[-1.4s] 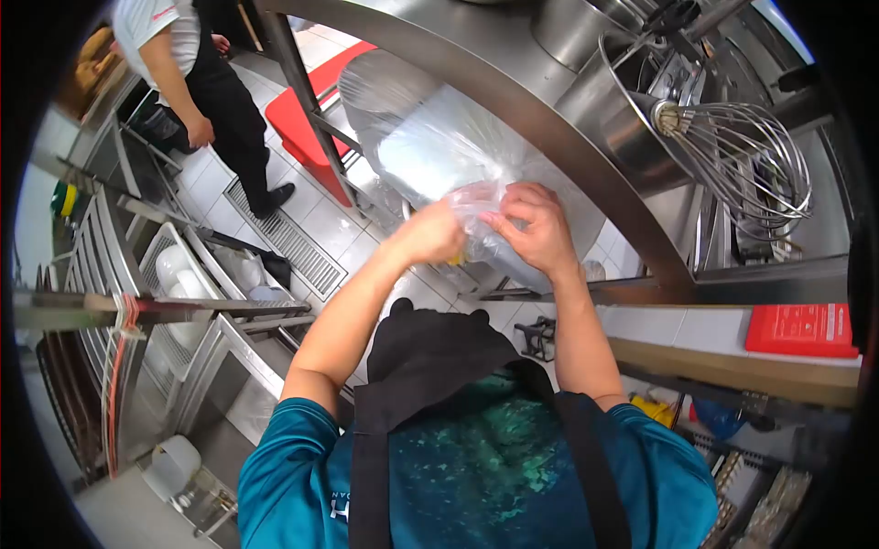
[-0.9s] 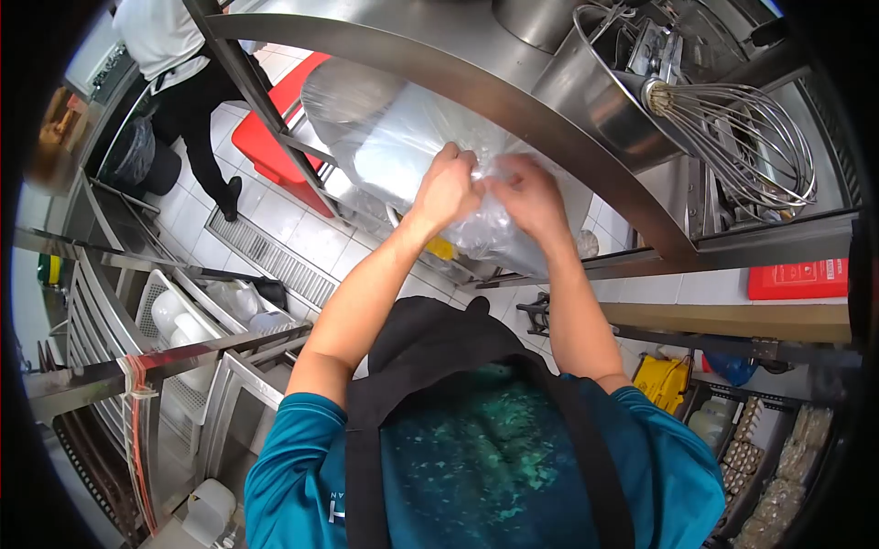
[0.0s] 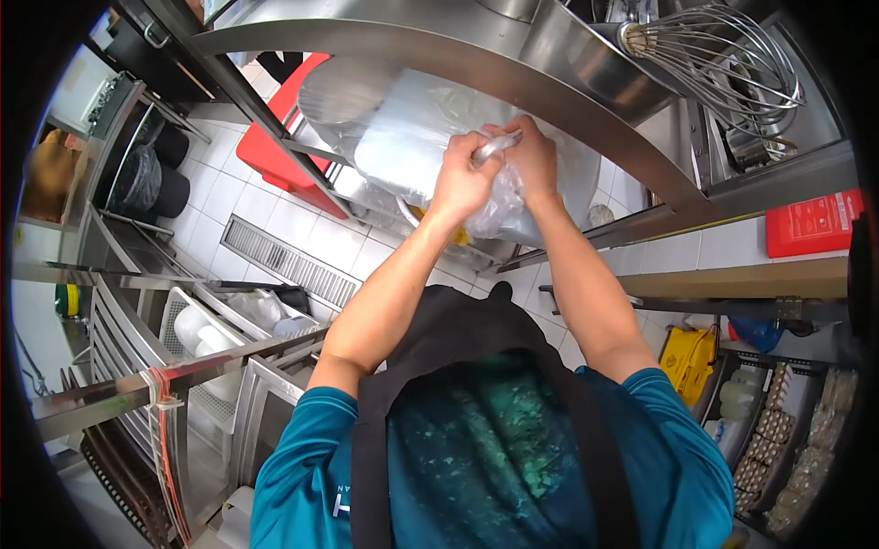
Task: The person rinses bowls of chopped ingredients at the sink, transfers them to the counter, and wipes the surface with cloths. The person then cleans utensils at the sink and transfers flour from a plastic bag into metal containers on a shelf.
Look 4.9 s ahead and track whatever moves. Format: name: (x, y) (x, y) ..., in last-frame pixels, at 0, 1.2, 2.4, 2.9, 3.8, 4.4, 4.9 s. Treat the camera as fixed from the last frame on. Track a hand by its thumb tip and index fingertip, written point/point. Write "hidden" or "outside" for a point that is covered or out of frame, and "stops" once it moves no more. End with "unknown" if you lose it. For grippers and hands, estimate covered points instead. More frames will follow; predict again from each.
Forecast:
large clear plastic bag: (467, 172) (458, 183) (374, 167) (409, 216) (437, 236) (416, 275) (416, 275)
white cutting board: (437, 144) (437, 144) (437, 144) (437, 144) (472, 151) (569, 280) (555, 466)
left hand: (498, 154)/(491, 150) (463, 157)/(471, 177) (240, 173)/(238, 160) (421, 266)/(424, 268) (467, 181)/(473, 185) (438, 270)/(427, 244) (469, 534)/(445, 511)
right hand: (492, 132)/(512, 128) (491, 164)/(504, 129) (518, 206)/(520, 199) (461, 256)/(447, 226) (558, 203)/(564, 194) (571, 220)/(571, 182) (579, 391)/(571, 379)

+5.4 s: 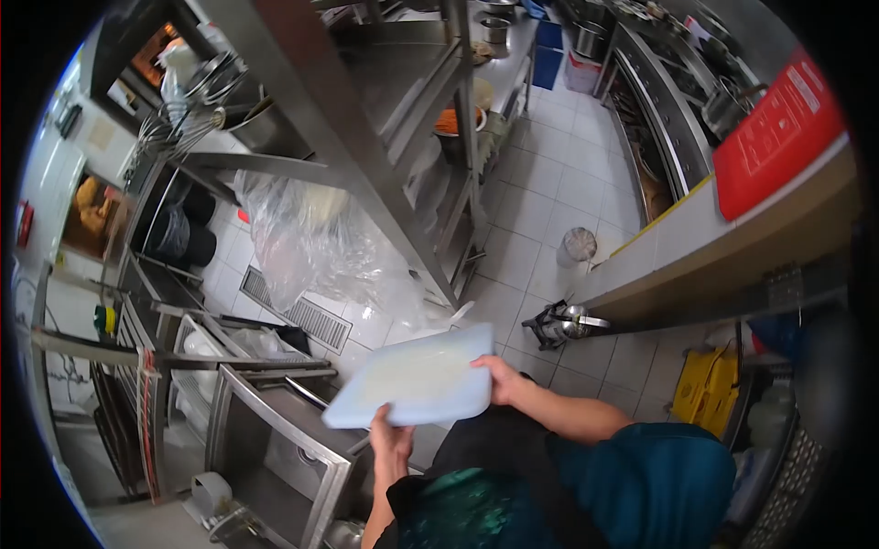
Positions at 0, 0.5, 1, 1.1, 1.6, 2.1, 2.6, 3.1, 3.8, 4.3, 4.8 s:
large clear plastic bag: (323, 247) (323, 247) (323, 247) (323, 247) (323, 247) (323, 247) (323, 247) (331, 258) (341, 239) (338, 240) (341, 225)
white cutting board: (416, 377) (592, 176) (549, 45) (534, 47) (496, 51) (511, 66) hidden hidden hidden hidden hidden
steel pot of white flour: (353, 221) (353, 221) (353, 221) (353, 221) (353, 221) (353, 221) (353, 221) (353, 221) (376, 218) (322, 205) (396, 218)
left hand: (385, 400)/(388, 392) (413, 392)/(407, 393) (395, 395)/(388, 396) (392, 392)/(386, 393) (373, 386)/(369, 387) (292, 254)/(292, 270) (332, 300)/(320, 295) (358, 149)/(359, 143) (394, 192)/(409, 177) (356, 164)/(373, 150) (412, 187)/(424, 176)
right hand: (472, 359)/(458, 362) (599, 208)/(600, 203) (576, 77)/(574, 76) (564, 74)/(561, 76) (527, 79)/(526, 88) (518, 211)/(519, 212) (348, 290)/(350, 266) (337, 249)/(365, 209) (445, 182)/(453, 184) (446, 170)/(453, 170) (378, 181)/(378, 177)

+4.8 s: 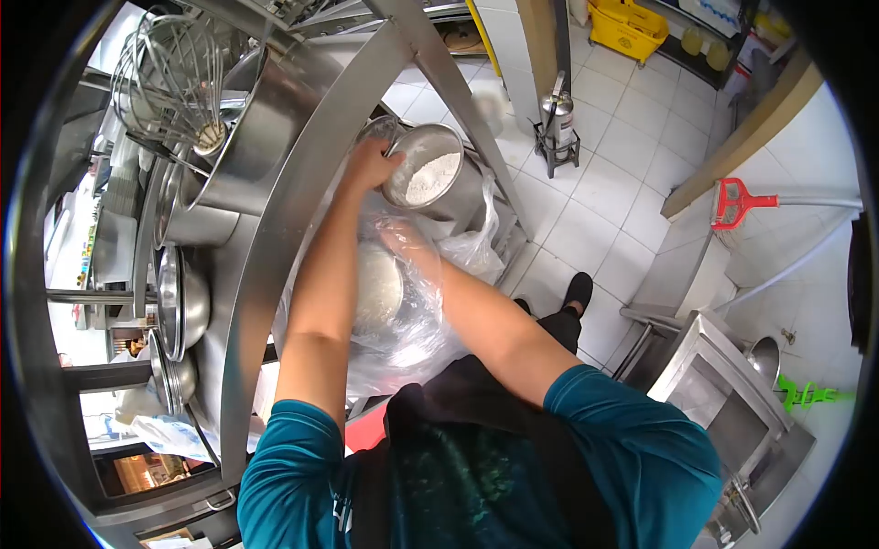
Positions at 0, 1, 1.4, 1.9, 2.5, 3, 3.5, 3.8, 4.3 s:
large clear plastic bag: (412, 309) (406, 336) (398, 336) (382, 348) (369, 361) (380, 365) (366, 367) (372, 367) (375, 365)
steel pot of cream-colored flour: (371, 288) (365, 290) (352, 287) (377, 255) (393, 246) stops
small glass jar: hidden hidden hidden hidden (323, 316) (333, 316) (327, 312) (327, 294) (354, 284)
left hand: (402, 151)/(393, 143) (351, 260)/(341, 252) (329, 259)/(319, 259) (352, 226)/(346, 218) (293, 314)/(282, 303) (328, 314)/(313, 308) (308, 305)/(301, 299) (305, 282)/(293, 283) (337, 280)/(330, 267)
right hand: (378, 226)/(373, 226) (363, 218)/(381, 208) (365, 209)/(375, 190) (333, 278)/(338, 257) (332, 278)/(343, 253) (328, 283)/(335, 260) (324, 268)/(319, 266) (324, 312)/(322, 298) (321, 317)/(325, 298)

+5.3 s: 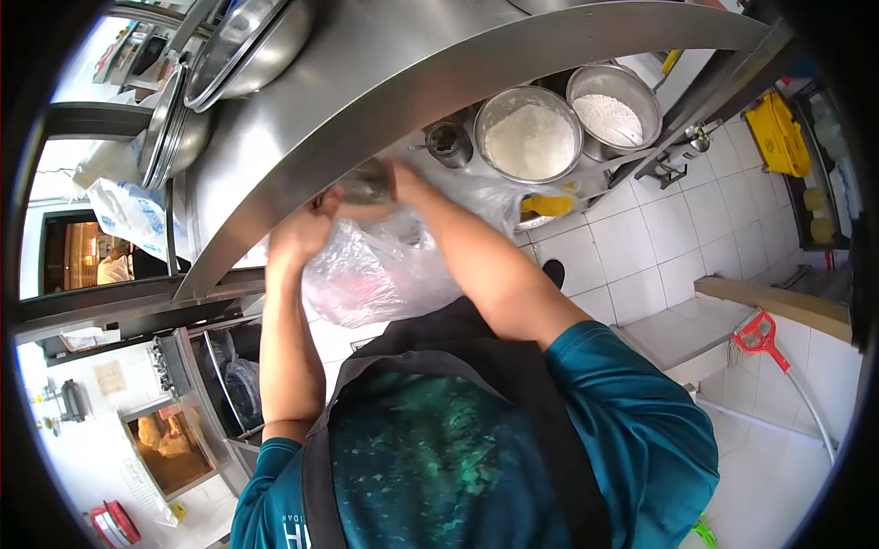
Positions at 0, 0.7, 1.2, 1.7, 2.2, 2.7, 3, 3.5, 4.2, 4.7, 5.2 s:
large clear plastic bag: (385, 268) (383, 266) (308, 318) (423, 376) (561, 378) (524, 384) (469, 366) (469, 276) (536, 434) stops
small steel cup of yellow powder: (363, 187) hidden hidden (426, 102) stops
steel pot of white eggs: hidden hidden (356, 213) (396, 266) (461, 257) (413, 210) stops
left hand: (344, 189)/(330, 193) (371, 148)/(367, 140) (385, 252)/(344, 276) (403, 424)/(394, 428) (608, 325)/(596, 335) (572, 334)/(568, 324) (540, 323)/(541, 318) (604, 294)/(598, 292) (608, 521)/(605, 513) (607, 501)/(602, 498) (606, 505)/(611, 499)
right hand: (363, 180)/(362, 168) (393, 246)/(384, 239) (381, 207)/(388, 200) (424, 240)/(426, 237) (486, 263)/(479, 263) (543, 316)/(518, 319) (516, 302)/(511, 310) (487, 211)/(482, 198) (523, 310)/(513, 305) (605, 506)/(602, 507) (601, 503)/(603, 494)

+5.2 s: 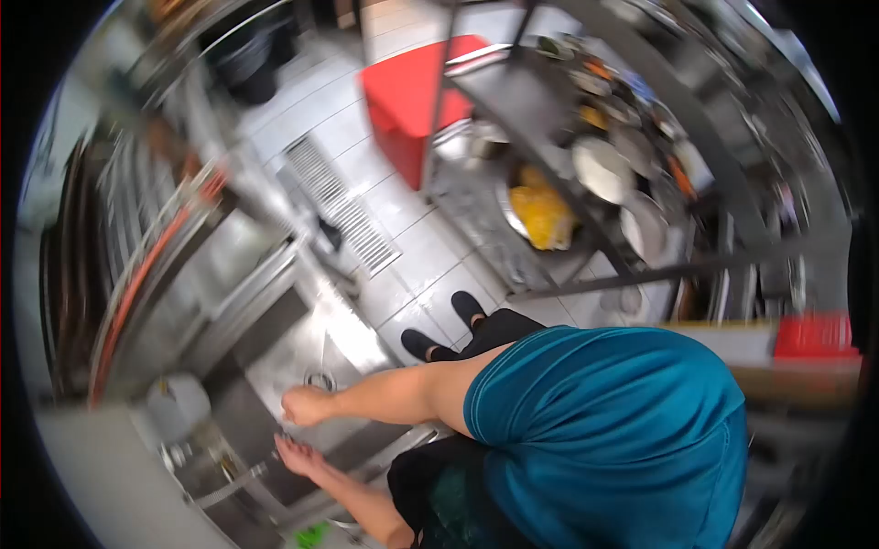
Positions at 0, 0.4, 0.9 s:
left hand: (276, 434)/(285, 436) (350, 342)/(353, 366) (663, 325)/(656, 324)
right hand: (287, 415)/(297, 412) (439, 321)/(433, 313) (684, 322)/(674, 328)

